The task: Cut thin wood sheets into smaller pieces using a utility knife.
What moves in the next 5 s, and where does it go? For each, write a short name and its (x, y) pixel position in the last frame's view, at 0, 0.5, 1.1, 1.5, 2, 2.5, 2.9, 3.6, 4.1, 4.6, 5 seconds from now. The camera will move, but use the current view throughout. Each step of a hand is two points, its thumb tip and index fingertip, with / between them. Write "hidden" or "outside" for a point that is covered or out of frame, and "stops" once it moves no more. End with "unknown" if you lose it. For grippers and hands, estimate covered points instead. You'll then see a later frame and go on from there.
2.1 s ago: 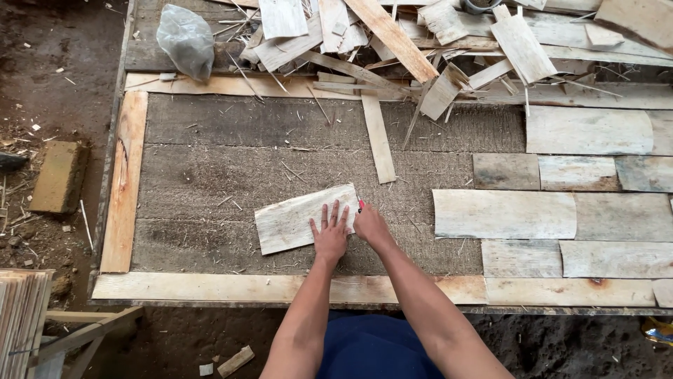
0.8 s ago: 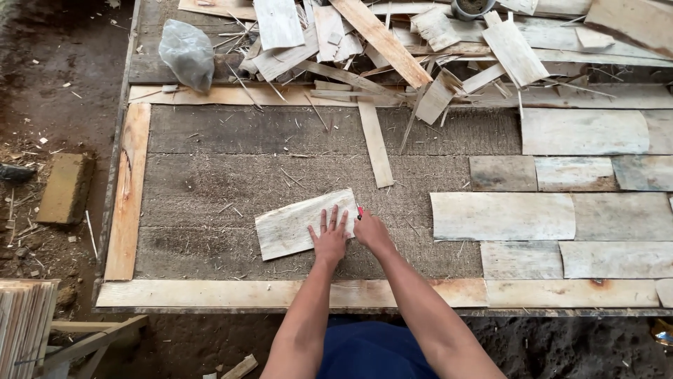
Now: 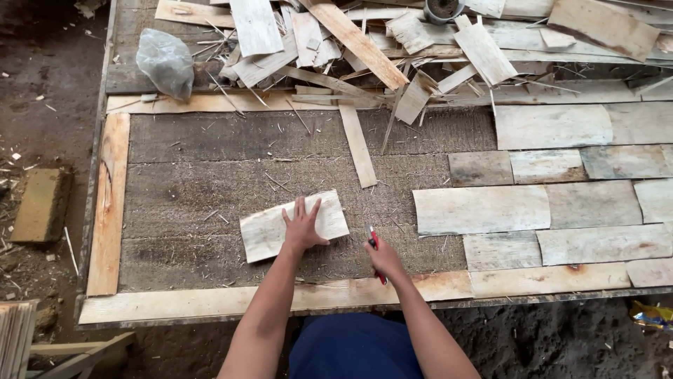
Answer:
red utility knife: (375, 251) (368, 218) (359, 208) (336, 224) (315, 208) (313, 210) (324, 231) (351, 223) (362, 215) (337, 227) (350, 213)
pale rectangular wood sheet: (294, 225) (305, 222) (294, 217) (266, 226) (261, 226) (262, 226) (264, 225) (288, 226) (295, 201) (289, 194) (293, 195)
left hand: (331, 246)/(321, 199) (334, 254)/(333, 199) (321, 250)/(318, 194) (302, 245)/(291, 201) (303, 243)/(295, 199) (304, 241)/(296, 198) (303, 241)/(295, 197) (298, 267)/(319, 228) (285, 202)/(280, 202) (257, 192)/(268, 191) (280, 199)/(281, 195)
right hand: (365, 246)/(367, 251) (353, 210)/(359, 217) (346, 200)/(349, 208) (324, 216)/(330, 227) (304, 213)/(316, 219) (303, 219)/(314, 224) (316, 235)/(325, 241) (330, 229)/(339, 231) (349, 205)/(347, 212) (319, 235)/(325, 228) (335, 207)/(335, 213)

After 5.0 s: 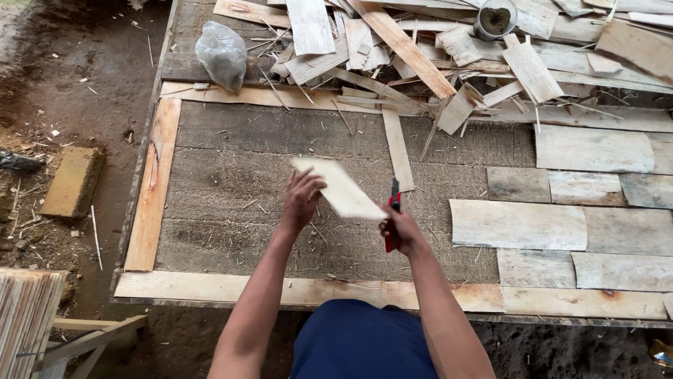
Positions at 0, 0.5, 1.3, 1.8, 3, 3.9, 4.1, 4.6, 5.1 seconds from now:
red utility knife: (393, 213) (379, 222) (385, 224) (355, 179) (343, 168) (347, 175) (347, 178) (352, 190) (353, 194)
pale rectangular wood sheet: (339, 189) (341, 202) (338, 214) stops
left hand: (325, 193)/(327, 188) (326, 194)/(318, 188) (335, 197)/(331, 181) (342, 197)/(340, 176) (337, 199)/(339, 177) (338, 200)/(339, 177) stops
right hand: (379, 206)/(377, 211) (361, 225)/(368, 224) (372, 226)/(371, 226) (347, 182)/(354, 193) (332, 176)/(343, 180) (335, 183)/(345, 187) (339, 186)/(349, 187) (345, 197)/(354, 201) (349, 201)/(358, 204)

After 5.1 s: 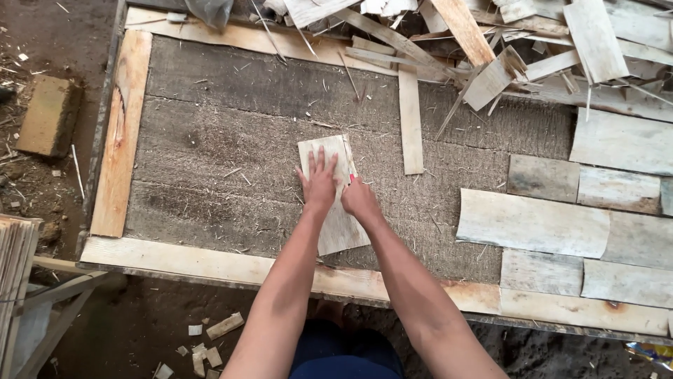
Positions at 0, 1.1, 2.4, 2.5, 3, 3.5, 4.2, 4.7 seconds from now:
red utility knife: (351, 179) (358, 201) (360, 220) (362, 221) (363, 232) (365, 238) (371, 263) (389, 258)
left hand: (338, 182)/(337, 156) (342, 193)/(339, 167) (348, 222)/(347, 198) (348, 222)/(347, 198) (349, 222)/(347, 198) (351, 231)/(351, 206) (353, 230)/(351, 206) (336, 235)/(330, 212)
right hand: (346, 187)/(355, 190) (350, 208)/(360, 209) (342, 231)/(355, 231) (345, 233)/(356, 233) (355, 242)/(365, 242) (355, 248)/(365, 249) (364, 273)/(372, 272) (377, 269)/(382, 272)

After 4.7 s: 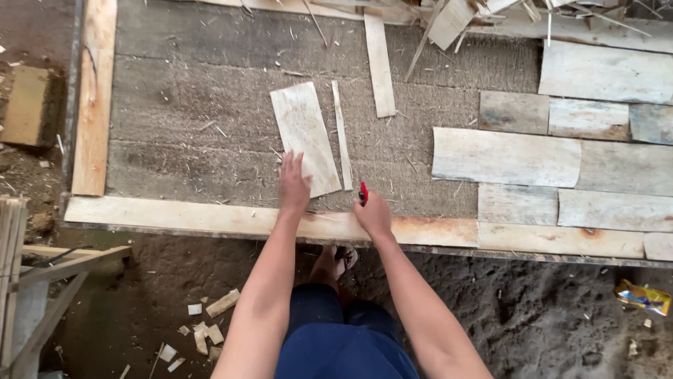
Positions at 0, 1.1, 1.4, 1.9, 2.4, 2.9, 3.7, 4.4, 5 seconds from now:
red utility knife: (363, 194) (363, 157) (373, 80) (354, 153) (441, 169) (502, 186) (556, 217) (548, 220) (506, 190)
pale rectangular wood sheet: (306, 140) (302, 141) (299, 124) (305, 106) (375, 132) (426, 154) (499, 169) (488, 177) (434, 193)
narrow wood offcut strip: (342, 135) (336, 113) (326, 23) hidden hidden hidden hidden hidden hidden
left hand: (311, 177)/(303, 154) (288, 165)/(286, 160) (280, 150)/(279, 146) (293, 143)/(290, 142) (272, 143)/(282, 143) (363, 170)/(362, 162) (444, 248)/(444, 221) (443, 249)/(445, 222) (439, 248)/(436, 235)
right hand: (352, 204)/(358, 209) (346, 160)/(352, 162) (353, 80)/(360, 70) (332, 160)/(344, 156) (416, 164)/(428, 174) (484, 180)/(488, 183) (546, 204)/(549, 207) (536, 210)/(539, 211) (491, 190)/(494, 189)

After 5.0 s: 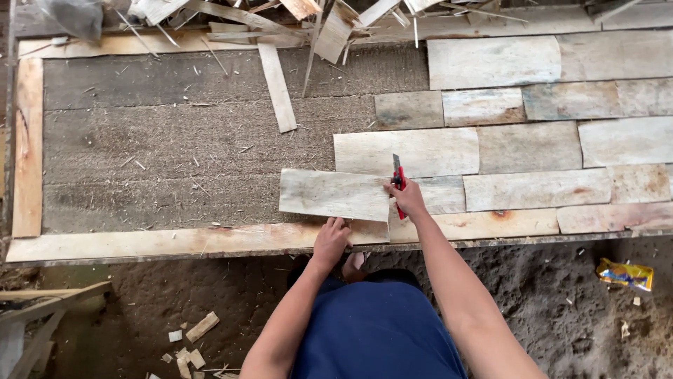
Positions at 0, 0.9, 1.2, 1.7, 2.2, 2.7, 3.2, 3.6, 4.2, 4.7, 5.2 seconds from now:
red utility knife: (399, 183) (391, 172) (389, 173) (389, 176) (388, 179) (390, 183) (379, 178) (381, 168) (391, 190) (386, 186) (387, 186)
pale rectangular wood sheet: (335, 195) (328, 195) (327, 196) (327, 196) (328, 198) (327, 195) (319, 194) (313, 170) (328, 198) stops
left hand: (351, 246)/(346, 234) (339, 240)/(342, 216) (341, 241)/(316, 204) (341, 240)/(319, 210) (340, 241)/(319, 208) (340, 241)/(318, 204) (339, 234)/(349, 224) (335, 229)/(333, 224) (339, 242)/(327, 202) stops
right hand: (383, 185)/(389, 184) (377, 186)/(382, 178) (377, 185)/(379, 178) (376, 193)/(380, 185) (376, 195)/(380, 187) (377, 190)/(378, 182) (369, 190)/(365, 181) (367, 177)/(371, 182) (376, 198)/(382, 195) stops

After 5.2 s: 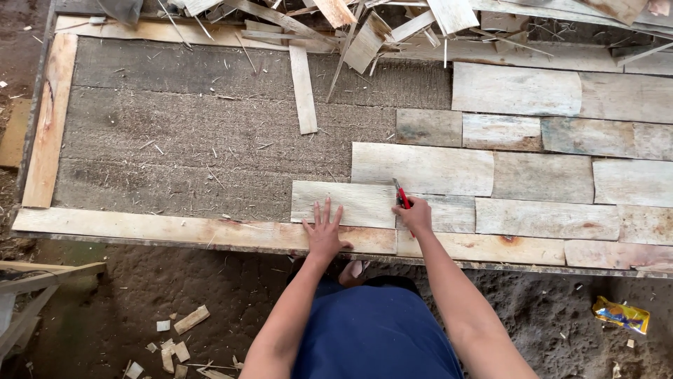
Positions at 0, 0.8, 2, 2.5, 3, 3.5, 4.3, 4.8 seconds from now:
red utility knife: (403, 197) (411, 202) (412, 198) (370, 172) (327, 170) (300, 164) (277, 148) (231, 101)
pale rectangular wood sheet: (344, 204) (345, 205) (346, 199) (308, 152) (287, 149) (263, 154) (231, 146) (231, 144)
left hand: (351, 249)/(341, 208) (352, 248)/(343, 209) (338, 223)/(340, 203) (283, 166)/(284, 157) (269, 160)/(268, 152) (256, 168)/(250, 156) (228, 138)/(223, 122) (234, 127)/(231, 105)
right hand: (391, 210)/(396, 204) (392, 211)/(399, 207) (393, 196)/(403, 196) (350, 164)/(358, 165) (307, 167)/(315, 165) (279, 165)/(289, 161) (265, 141)/(270, 149) (219, 101)/(231, 117)

